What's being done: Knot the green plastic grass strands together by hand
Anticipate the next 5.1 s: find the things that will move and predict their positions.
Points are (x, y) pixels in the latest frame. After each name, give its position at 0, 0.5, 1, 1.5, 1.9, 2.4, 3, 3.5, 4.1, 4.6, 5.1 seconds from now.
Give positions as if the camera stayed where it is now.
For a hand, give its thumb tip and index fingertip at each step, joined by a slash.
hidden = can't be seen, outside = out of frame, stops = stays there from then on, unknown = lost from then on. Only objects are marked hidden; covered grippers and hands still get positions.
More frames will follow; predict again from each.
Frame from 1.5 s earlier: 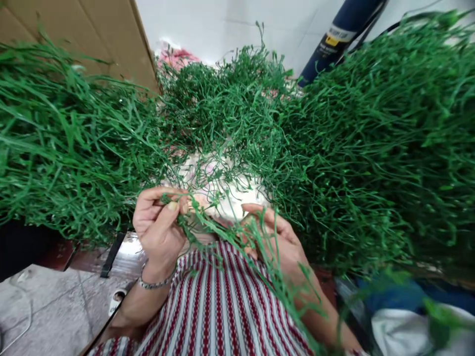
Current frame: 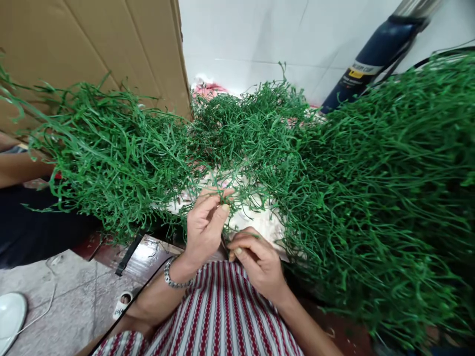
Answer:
green plastic grass sprig: (226, 218) (235, 231) (240, 232) (242, 238) (242, 238) (239, 242) (239, 243) (239, 244) (235, 255) (233, 245) (231, 244)
left hand: (226, 204)/(231, 192) (235, 225)/(235, 223) (241, 233)/(240, 233) (242, 237)/(242, 241) (240, 238)/(237, 241) (240, 245)/(231, 249) (241, 245)/(231, 249) (242, 248)/(238, 255) (230, 248)/(227, 253) (235, 244)/(236, 244) (233, 245)/(227, 249)
right hand: (237, 246)/(229, 249) (285, 264)/(276, 249) (247, 245)/(244, 234) (246, 245)/(240, 239) (246, 246)/(244, 245) (240, 250)/(242, 249) (248, 247)/(243, 250) (248, 247)/(244, 254) (254, 246)/(248, 253) (232, 251)/(233, 253) (234, 250)/(233, 248)

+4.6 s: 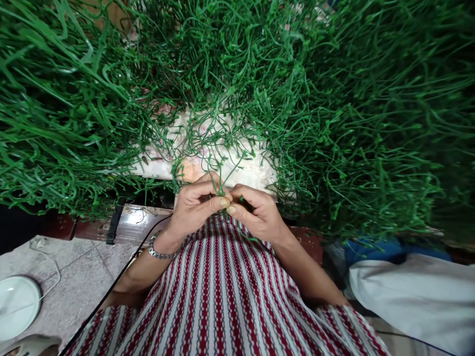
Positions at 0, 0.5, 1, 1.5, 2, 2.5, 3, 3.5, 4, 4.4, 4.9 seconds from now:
green plastic grass sprig: (226, 201) (224, 199) (223, 214) (219, 231) (223, 205) (217, 211) (210, 225) (224, 197) (229, 208) (236, 206) (231, 206)
left hand: (229, 199)/(230, 199) (226, 201)/(219, 205) (227, 219)/(219, 224) (215, 212)/(205, 219) (229, 198)/(217, 208) (221, 193)/(220, 202) (206, 176)/(200, 194) (228, 200)/(228, 211) (227, 207)/(226, 216) (226, 207)/(231, 207) (223, 203)/(224, 206)
right hand: (227, 207)/(228, 208) (229, 206)/(226, 204) (225, 224)/(235, 227) (240, 232)/(241, 237) (230, 203)/(227, 208) (220, 215)/(226, 215) (225, 223)/(226, 228) (280, 190)/(270, 188) (235, 209)/(223, 190) (233, 207)/(229, 194) (229, 208)/(226, 198)

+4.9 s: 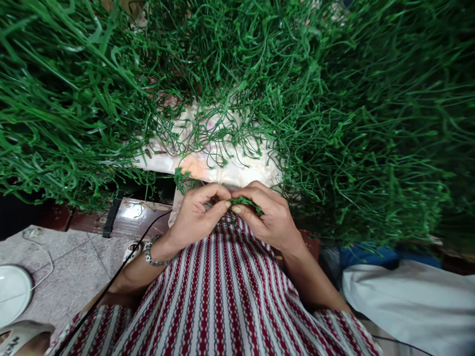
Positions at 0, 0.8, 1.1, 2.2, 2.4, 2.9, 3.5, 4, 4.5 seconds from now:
green plastic grass sprig: (236, 205) (240, 235) (228, 232) (230, 196) (230, 197) (236, 202) (237, 208) (242, 229) (242, 243)
left hand: (229, 202)/(230, 205) (238, 227)/(227, 240) (221, 230)/(220, 243) (225, 194)/(222, 196) (226, 197)/(222, 202) (223, 203)/(222, 210) (229, 207)/(227, 214) (232, 231)/(215, 239) (230, 251)/(217, 259)
right hand: (235, 207)/(231, 197) (239, 235)/(244, 239) (275, 259)/(275, 262) (229, 200)/(229, 192) (226, 203)/(229, 194) (225, 213)/(228, 204) (229, 223)/(234, 214) (233, 240)/(248, 238) (237, 261)/(249, 254)

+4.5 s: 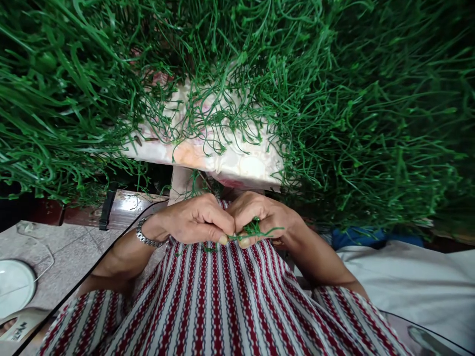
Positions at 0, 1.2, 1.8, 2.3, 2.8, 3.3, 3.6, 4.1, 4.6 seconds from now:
green plastic grass sprig: (243, 232) (243, 208) (235, 230) (222, 189) (229, 193) (224, 193) (222, 191) (221, 195) (223, 215)
left hand: (232, 241)/(218, 249) (234, 213)/(232, 221) (230, 229)/(217, 238) (222, 177)/(216, 182) (224, 187)/(218, 189) (222, 189)/(218, 194) (220, 189)/(218, 194) (220, 203)/(213, 205) (226, 229)/(216, 234)
right hand: (239, 251)/(250, 243) (245, 214)/(251, 215) (245, 234)/(252, 231) (317, 192)/(313, 200) (226, 196)/(229, 194) (233, 194)/(220, 187) (227, 197)/(222, 198) (235, 205)/(225, 204) (226, 225)/(231, 232)

